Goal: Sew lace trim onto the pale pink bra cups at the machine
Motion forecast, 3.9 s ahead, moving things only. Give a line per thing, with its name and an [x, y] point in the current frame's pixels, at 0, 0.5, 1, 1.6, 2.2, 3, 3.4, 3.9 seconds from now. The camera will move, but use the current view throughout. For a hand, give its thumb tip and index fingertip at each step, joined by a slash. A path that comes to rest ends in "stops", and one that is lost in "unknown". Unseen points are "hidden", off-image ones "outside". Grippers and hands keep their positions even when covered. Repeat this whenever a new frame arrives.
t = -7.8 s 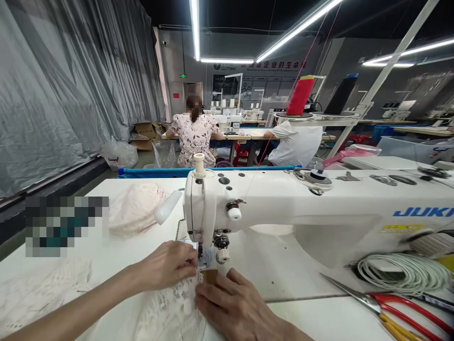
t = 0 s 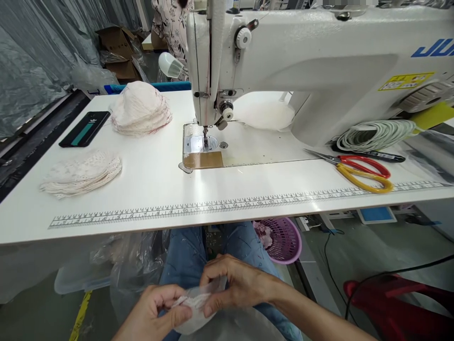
left hand: [195, 304]/[191, 320] [194, 303]/[200, 303] [197, 296]/[194, 322] [198, 297]/[200, 314] [200, 298]/[200, 314] [202, 300]/[200, 320] [198, 299]/[196, 312] [201, 293]/[195, 312]
right hand: [203, 323]/[204, 304] [199, 314]/[208, 305] [196, 317]/[205, 306] [200, 319]/[209, 308] [203, 315]/[208, 305] [213, 328]/[217, 315] [212, 335]/[220, 314] [208, 324]/[216, 307]

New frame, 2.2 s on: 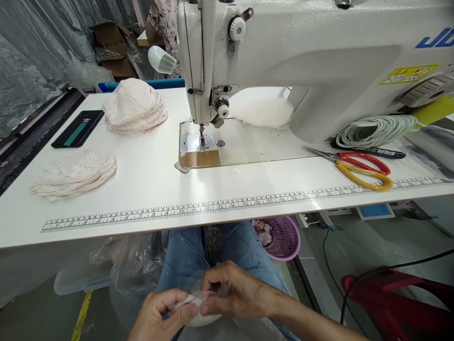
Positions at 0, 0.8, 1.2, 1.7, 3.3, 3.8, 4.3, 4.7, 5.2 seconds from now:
pale pink lace bra cup: [200, 308] [198, 309] [199, 307] [197, 305] [200, 307] [189, 303] [196, 305] [195, 311] [194, 319]
left hand: [197, 300]/[198, 316] [199, 303]/[197, 321] [195, 302]/[193, 314] [198, 295]/[193, 314] [186, 292]/[183, 258] [193, 295]/[182, 307] [194, 300]/[188, 312] [190, 304]/[185, 324] [184, 319]/[188, 333]
right hand: [200, 317]/[205, 306] [210, 331]/[215, 317] [209, 338]/[218, 315] [205, 326]/[213, 308] [202, 299]/[196, 314] [199, 300]/[198, 289] [203, 288]/[210, 287] [196, 308]/[204, 299] [196, 317]/[199, 308]

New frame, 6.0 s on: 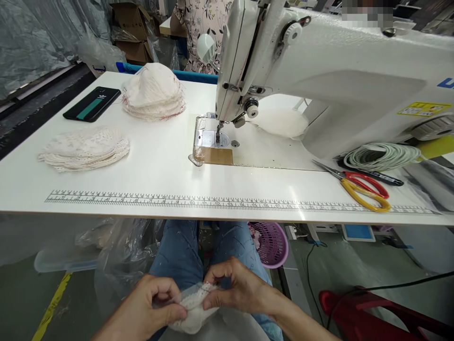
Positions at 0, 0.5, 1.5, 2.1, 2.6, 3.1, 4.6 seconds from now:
pale pink lace bra cup: [193, 309] [195, 309] [194, 310] [204, 304] [237, 299] [268, 293] [237, 303]
red and yellow scissors: [358, 186] [358, 186] [358, 186] [358, 186] [358, 186] [360, 185] [268, 306]
left hand: [190, 308]/[178, 318] [195, 303]/[184, 317] [203, 302]/[185, 311] [213, 300]/[198, 291] unknown
right hand: [199, 313]/[202, 301] [199, 316]/[200, 305] [195, 308]/[199, 300] [207, 296]/[210, 291] [236, 293]/[239, 293] [369, 188]/[361, 183] [282, 330]/[270, 298]

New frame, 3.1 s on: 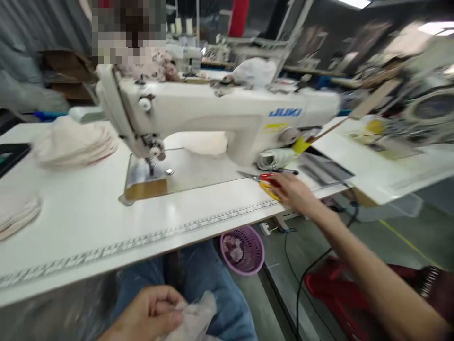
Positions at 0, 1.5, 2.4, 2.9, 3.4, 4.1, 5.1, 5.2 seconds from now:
pale pink lace bra cup: [193, 319] outside outside [117, 314] [43, 271] [97, 139] [76, 145] [76, 145]
red and yellow scissors: [267, 183] [220, 332] [249, 270] [256, 225] [263, 186] stops
left hand: [181, 316]/[180, 318] [173, 330]/outside [169, 340]/outside unknown
right hand: [267, 186]/[265, 182] outside/[213, 320] [232, 275]/[225, 258] unknown

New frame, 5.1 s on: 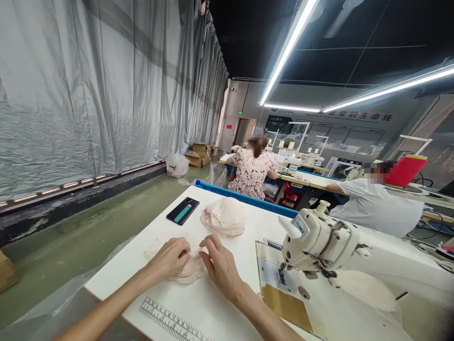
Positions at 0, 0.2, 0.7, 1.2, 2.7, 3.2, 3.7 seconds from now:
pale lace piece: [186, 260] [185, 257] [216, 291] outside outside stops
pale lace piece: hidden hidden [200, 293] [294, 315] hidden hidden outside
sheer mesh cup lining: hidden hidden hidden hidden [347, 287] [380, 305] outside
left hand: [192, 253]/[187, 261] [193, 248]/[184, 255] [213, 262]/[219, 269] [290, 337]/[288, 326] unknown
right hand: [204, 252]/[198, 253] [199, 254]/[196, 252] [241, 276]/[230, 276] outside [345, 276]/[342, 265] [422, 314]/[398, 305] unknown

